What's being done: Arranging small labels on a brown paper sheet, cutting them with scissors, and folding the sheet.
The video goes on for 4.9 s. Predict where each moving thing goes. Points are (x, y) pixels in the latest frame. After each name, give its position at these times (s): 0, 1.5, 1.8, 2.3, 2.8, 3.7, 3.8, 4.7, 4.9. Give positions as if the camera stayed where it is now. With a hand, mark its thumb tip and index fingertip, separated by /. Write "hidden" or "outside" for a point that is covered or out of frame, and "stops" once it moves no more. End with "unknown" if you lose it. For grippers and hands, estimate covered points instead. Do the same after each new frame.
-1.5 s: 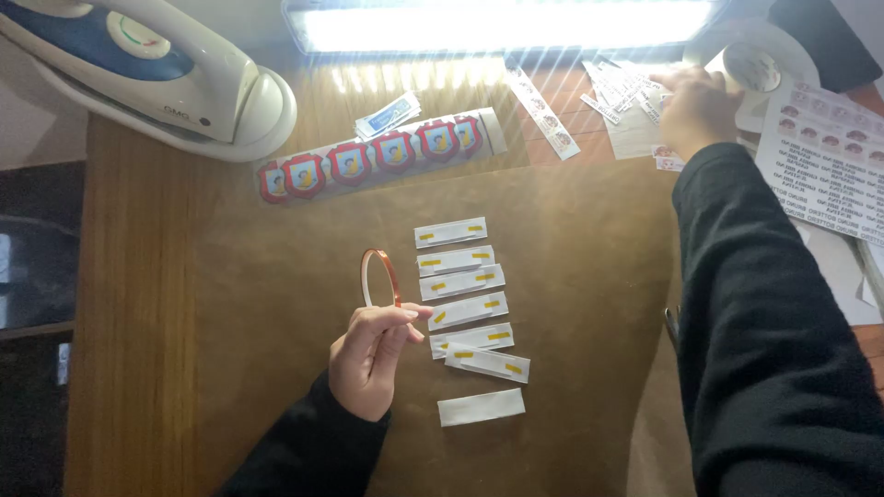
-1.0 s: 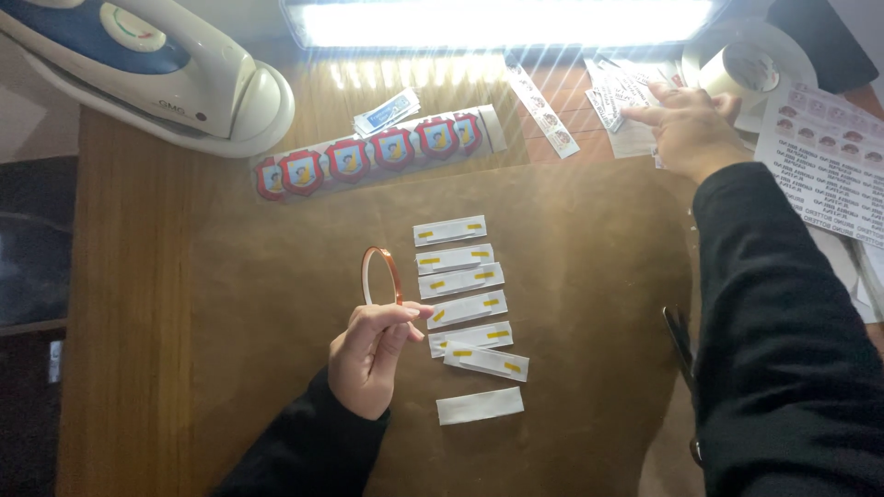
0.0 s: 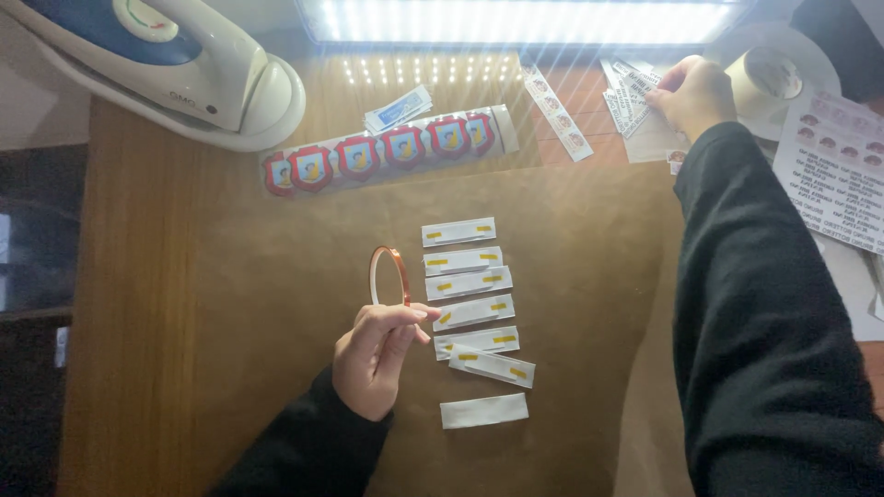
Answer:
thin amber tape roll: (389, 282) (361, 293) (401, 303) (412, 314) (415, 312) (402, 312) (403, 312) (435, 345) (435, 346)
white fabric label with two yellow tape tabs: (492, 366) (492, 366) (492, 366) (492, 371) (483, 376) (476, 386) stops
small printed paper name slip: (644, 91) hidden hidden hidden hidden (481, 411) (481, 410) (470, 413) (473, 415)
left hand: (403, 324)/(420, 323) (391, 320)/(404, 315) (410, 338)/(440, 336) (430, 350)/(450, 354) (435, 348)/(451, 348) (422, 349)/(444, 349) (425, 351)/(446, 348) (468, 414)/(467, 380) (466, 421)/(465, 379)
right hand: (649, 96)/(662, 92) (549, 436)/(535, 433) (564, 429)/(558, 425) (544, 431)/(533, 431) (537, 409)/(536, 421) (489, 423)/(481, 399) (486, 419)/(482, 406) (471, 423)/(477, 413) (470, 424)/(474, 408)

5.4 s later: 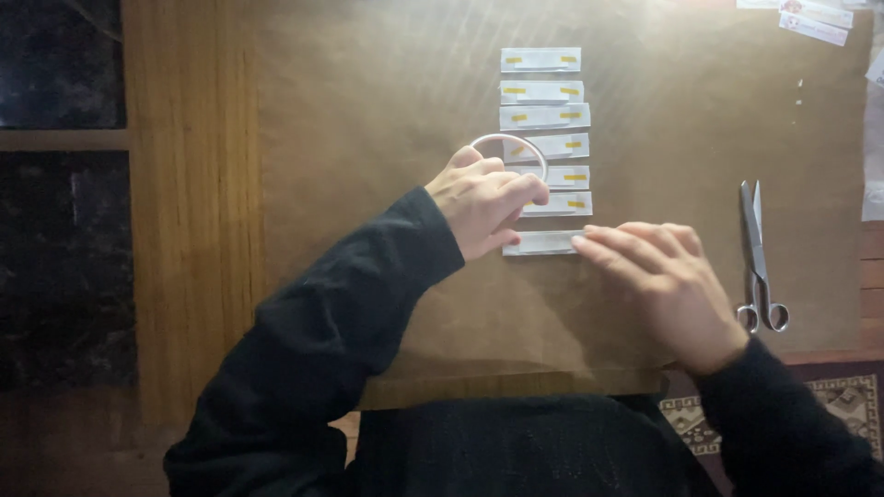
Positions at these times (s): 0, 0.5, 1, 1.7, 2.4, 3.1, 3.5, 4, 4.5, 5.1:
right hand: (611, 275)/(580, 241) (581, 285)/(560, 249) (588, 285)/(569, 255) (540, 299)/(547, 255) (532, 303)/(549, 249) (536, 300)/(550, 248) stops

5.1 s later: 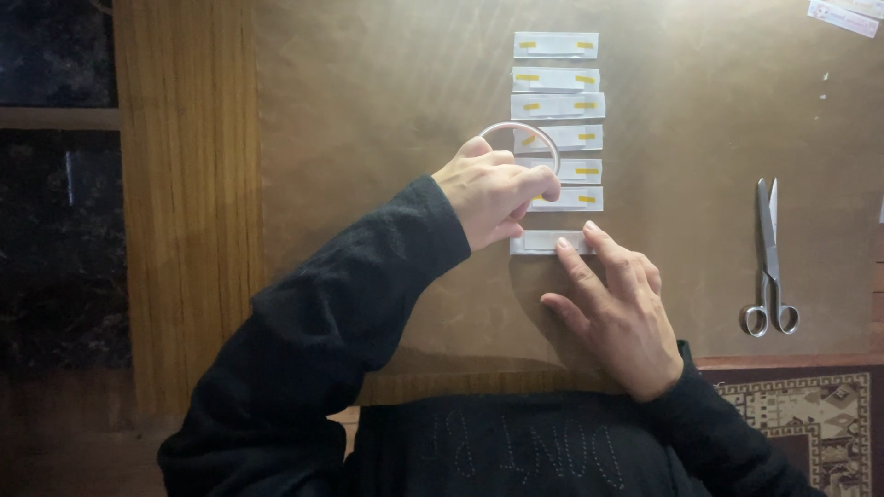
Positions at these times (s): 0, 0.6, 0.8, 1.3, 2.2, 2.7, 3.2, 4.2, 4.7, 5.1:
thin amber tape roll: (519, 160) (519, 160) (519, 160) (519, 160) (546, 151) (564, 164) (590, 190) (570, 228) (561, 239) (557, 239)
metal scissors: (769, 261) (769, 261) (769, 261) (769, 261) (769, 261) (773, 268) (776, 281) (784, 315) (679, 285) (684, 276)
plain white fabric label: (551, 243) (551, 243) (551, 243) (551, 243) (561, 249) (580, 258) stops
left hand: (516, 232)/(545, 199) (519, 231)/(546, 200) (518, 232)/(547, 199) (519, 231)/(548, 200) (536, 175)/(578, 178) (560, 180)/(576, 182) (584, 194)/(604, 179) (594, 213)/(611, 185) (588, 241)/(609, 219) (581, 241)/(602, 214)
right hand: (545, 297)/(562, 243) (544, 296)/(562, 241) (544, 296)/(559, 241) (547, 299)/(562, 243) (557, 298)/(583, 238) (768, 306)/(784, 278) (772, 334)/(800, 318) (787, 371)/(809, 348) (686, 373)/(708, 323) (701, 355)/(731, 312)

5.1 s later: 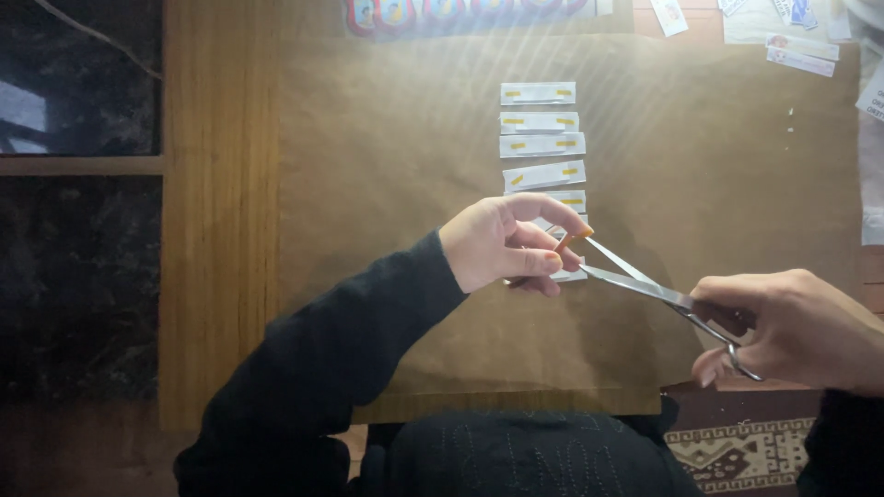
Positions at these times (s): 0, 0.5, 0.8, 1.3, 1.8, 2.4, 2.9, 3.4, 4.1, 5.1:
thin amber tape roll: (541, 262) (539, 272) (539, 274) (540, 275) (553, 275) (559, 285) (555, 276) (551, 277) (549, 280) hidden
metal scissors: (671, 298) (654, 296) (646, 294) (649, 292) (774, 270) (765, 273) (745, 268) stops
plain white fabric label: (564, 272) (564, 272) (564, 272) (564, 272) (564, 272) (564, 272) (564, 272) (564, 272) (564, 272) (539, 269)
small piece of amber tape: hidden hidden hidden (602, 246) (598, 231) (598, 240) (592, 231) (595, 243) (597, 247) (573, 271)
left hand: (563, 264)/(581, 240) (564, 285)/(586, 259) (569, 288)/(589, 261) (562, 287)/(598, 252) (550, 265)/(592, 236) (564, 274)/(594, 245) (566, 265)/(586, 240) (562, 274)/(584, 250) (562, 284)/(586, 256) (559, 372)/(548, 272)
right hand: (695, 377)/(719, 333) (684, 370)/(708, 324) (674, 358)/(702, 317) (674, 344)/(698, 315) (751, 320)/(792, 308) (733, 320)/(813, 322) (742, 319)/(767, 320) (610, 261)/(605, 257) (604, 255)/(606, 252) (581, 269)/(590, 275)

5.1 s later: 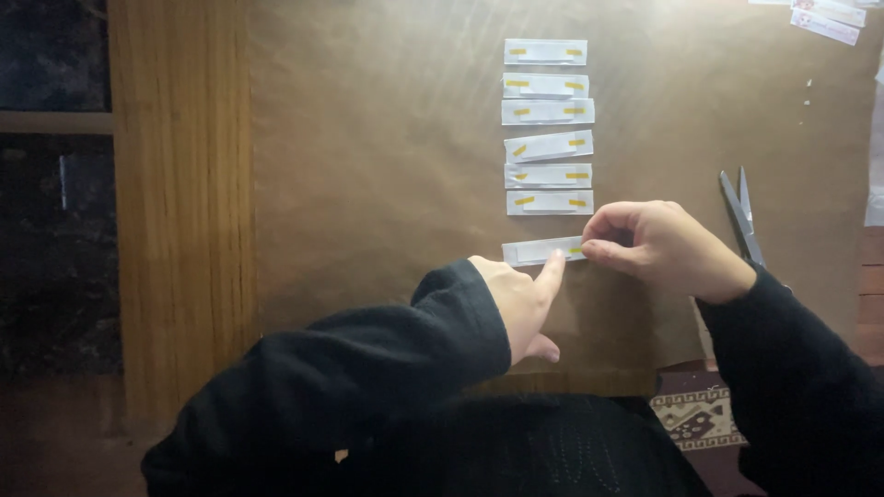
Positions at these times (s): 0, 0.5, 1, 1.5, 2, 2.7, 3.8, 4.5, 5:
thin amber tape roll: hidden hidden hidden hidden hidden (593, 265) (577, 255) (575, 247) (571, 247)
plain white fabric label: (544, 251) (541, 251) (540, 252) (546, 257) (545, 255) (594, 255) stops
small printed paper name slip: (544, 251) (544, 252) (543, 252) (544, 252) (545, 253) hidden hidden (567, 253) (567, 253)
left hand: (559, 358)/(551, 252) (563, 359)/(551, 250) (556, 347)/(552, 254) (553, 344)/(552, 255) (557, 345)/(551, 249) (566, 274)/(615, 208) (599, 308)/(632, 248) (601, 311)/(646, 256) (595, 308)/(639, 253)
right hand: (585, 249)/(593, 255) (573, 248)/(583, 253) (572, 247)/(583, 248) (598, 235)/(615, 228) (586, 296)/(573, 255) (599, 283)/(615, 242) (609, 288)/(636, 260) (609, 292)/(636, 264) (607, 290)/(634, 270)

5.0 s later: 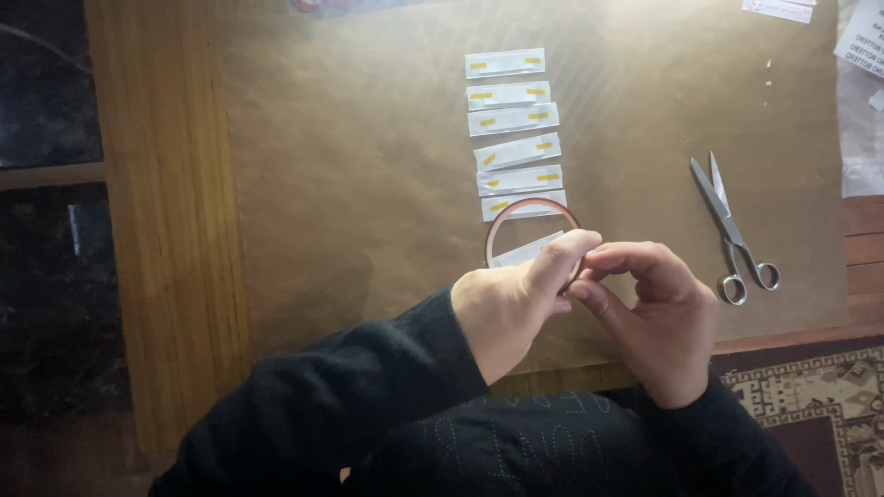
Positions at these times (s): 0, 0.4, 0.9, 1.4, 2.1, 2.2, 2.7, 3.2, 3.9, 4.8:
thin amber tape roll: (533, 247) (534, 248) (533, 249) (534, 249) (530, 251) (530, 251) (532, 257) (531, 258) (514, 258) hidden
left hand: (562, 304)/(591, 247) (560, 305)/(592, 252) (561, 307)/(590, 251) (558, 305)/(588, 248) (563, 302)/(585, 243) (568, 302)/(585, 244) (559, 305)/(586, 248) (558, 304)/(585, 251) (560, 269)/(560, 268) (549, 266)/(543, 267)
right hand: (573, 285)/(596, 264) (571, 287)/(591, 272) (572, 282)/(593, 270) (571, 283)/(594, 261) (568, 278)/(584, 253) (569, 277)/(586, 256) (593, 258)/(593, 271) (604, 279)/(603, 281) (626, 271)/(623, 276) (733, 294)/(751, 279)

